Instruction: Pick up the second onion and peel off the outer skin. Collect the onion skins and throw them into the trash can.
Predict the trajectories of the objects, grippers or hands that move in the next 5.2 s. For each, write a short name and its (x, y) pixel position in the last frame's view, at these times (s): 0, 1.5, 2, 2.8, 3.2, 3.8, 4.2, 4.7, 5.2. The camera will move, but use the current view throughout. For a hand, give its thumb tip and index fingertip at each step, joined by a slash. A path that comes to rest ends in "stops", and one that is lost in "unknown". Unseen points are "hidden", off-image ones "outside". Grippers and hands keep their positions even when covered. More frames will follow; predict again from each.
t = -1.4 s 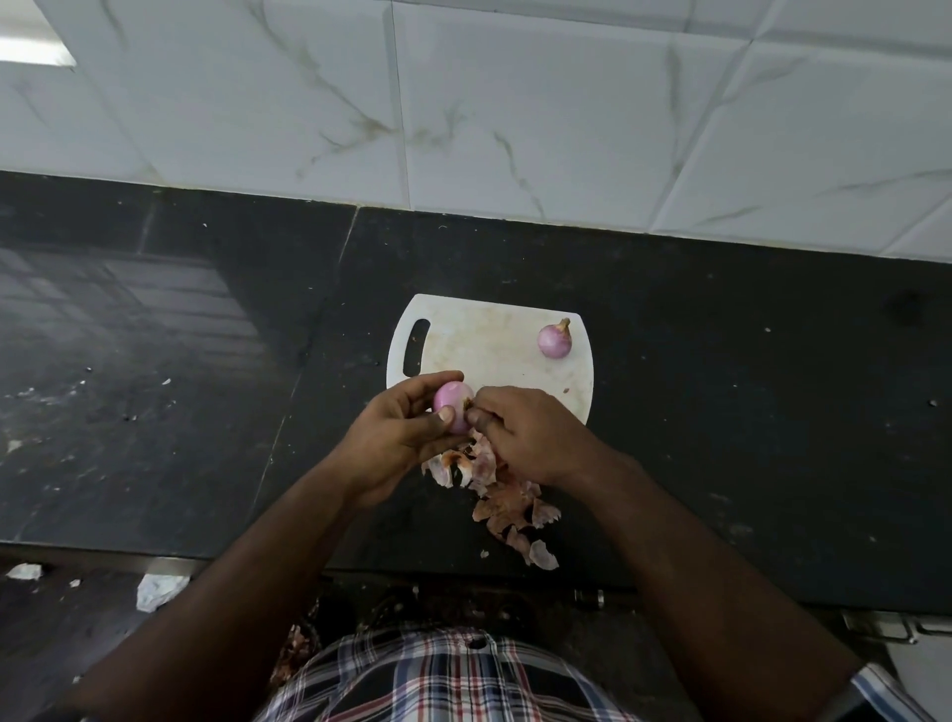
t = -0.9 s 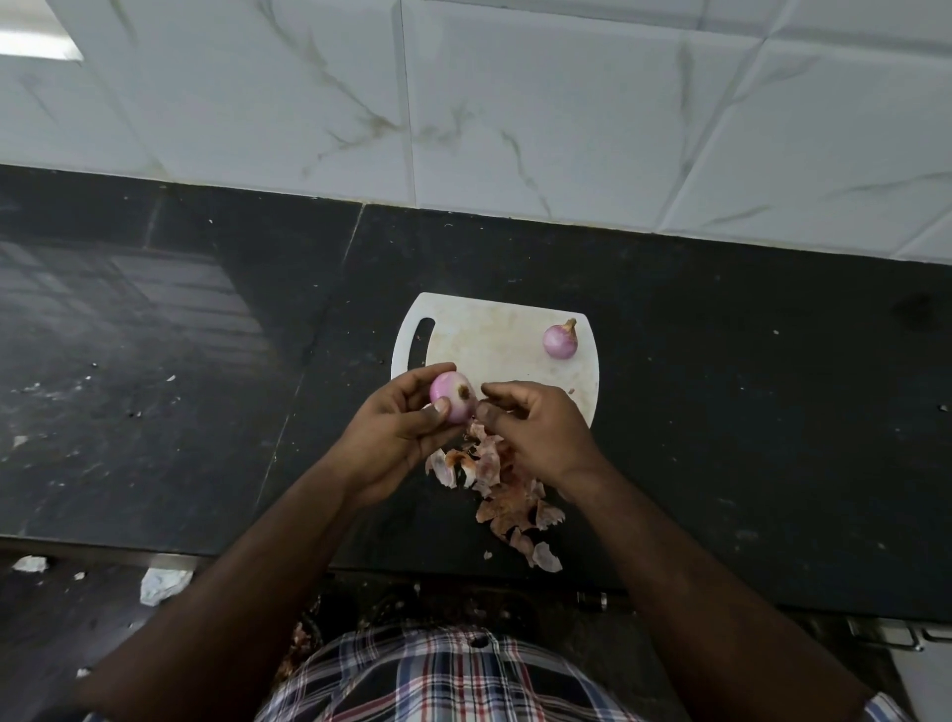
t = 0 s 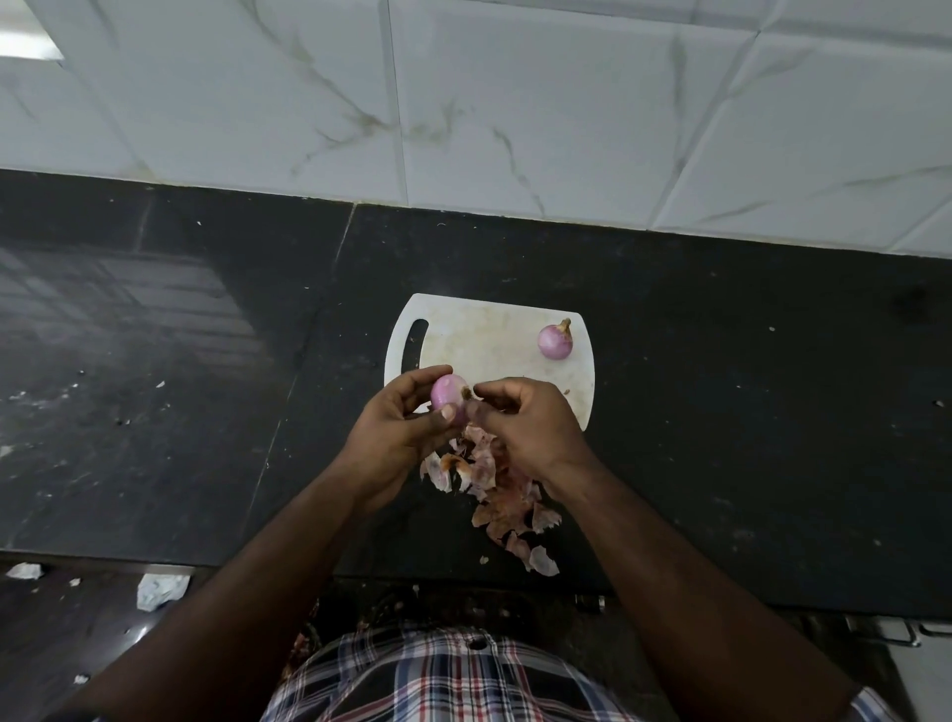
darker purple onion: (451, 397) (463, 335) stops
bunch of onion skins: (498, 491) (498, 491) (498, 491) (498, 491) (485, 494) (484, 467) (485, 467) (486, 466) (480, 458)
left hand: (454, 414)/(453, 376) (455, 370)/(438, 316) (443, 406)/(450, 374) (436, 409)/(442, 379) (443, 434)/(461, 402) (454, 507)/(464, 433) (450, 507)/(458, 416) (458, 515)/(467, 414) (472, 463)/(470, 459)
right hand: (465, 402)/(471, 389) (478, 423)/(478, 396) (508, 399)/(518, 379) (525, 434)/(539, 412) (493, 439)/(507, 411) (468, 493)/(498, 451) (475, 527)/(512, 418) (495, 501)/(514, 415) (479, 482)/(458, 464)

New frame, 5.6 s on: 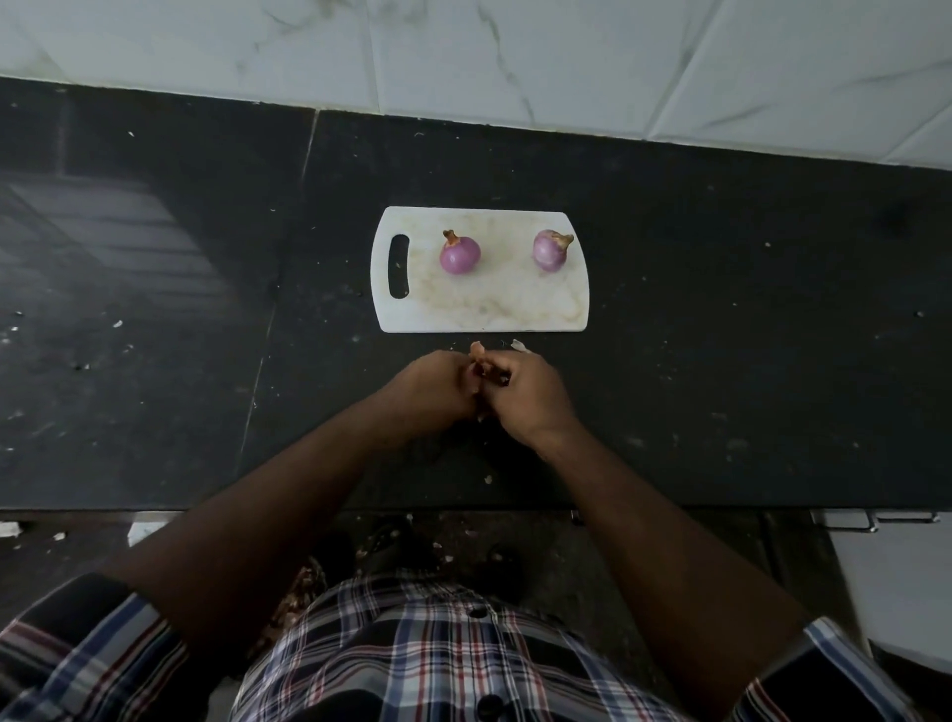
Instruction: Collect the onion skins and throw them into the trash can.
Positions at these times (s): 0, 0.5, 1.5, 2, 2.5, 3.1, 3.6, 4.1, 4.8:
bunch of onion skins: (482, 374) (455, 362) (394, 383) (374, 425) (442, 555) (456, 536) (442, 531) (410, 538) (371, 535)
left hand: (478, 403)/(480, 398) (464, 315)/(492, 330) (387, 344)/(379, 362) (360, 387)/(385, 394) (437, 527)/(464, 532) (435, 492)/(472, 498) (428, 505)/(456, 509) (396, 508)/(422, 507) (356, 513)/(378, 506)
right hand: (469, 370)/(464, 361) (463, 357)/(448, 344) (449, 405)/(460, 364) (441, 393)/(433, 355) (430, 394)/(395, 380) (429, 459)/(393, 449) (453, 409)/(443, 375) (403, 454)/(417, 395) (399, 395)/(421, 340)

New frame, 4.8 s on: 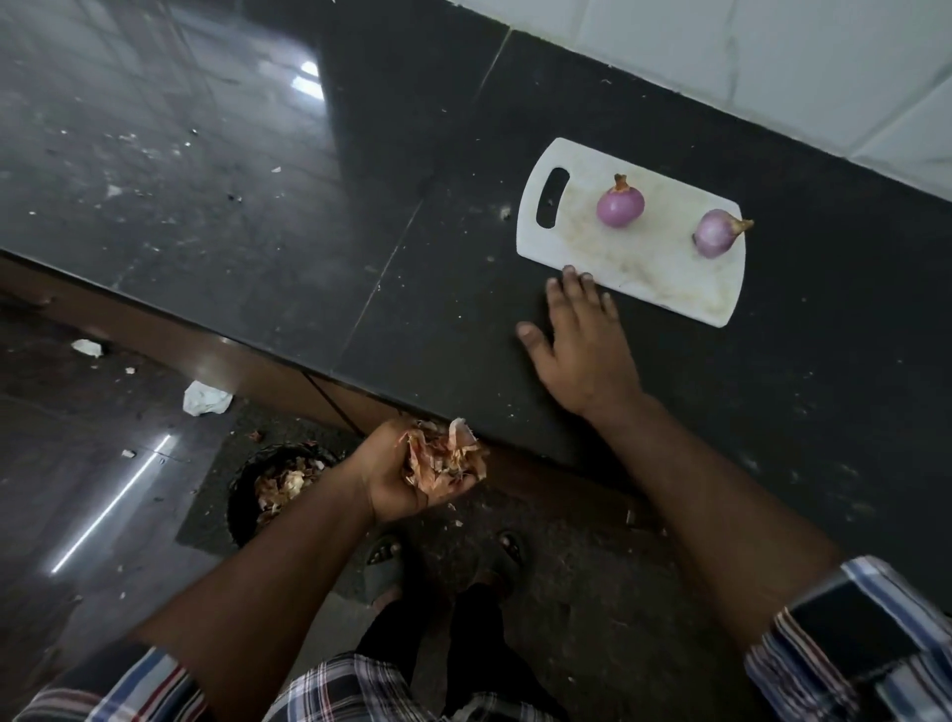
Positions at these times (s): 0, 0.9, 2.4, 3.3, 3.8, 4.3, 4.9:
bunch of onion skins: (442, 457) (356, 444) (324, 483) (273, 506) (284, 486) hidden hidden
left hand: (441, 429)/(466, 429) (367, 387)/(395, 391) (289, 485)/(308, 485) (227, 503)/(262, 498) unknown
right hand: (525, 326)/(558, 282) (322, 400)/(321, 364) (278, 515)/(258, 491) (264, 499)/(266, 502) unknown

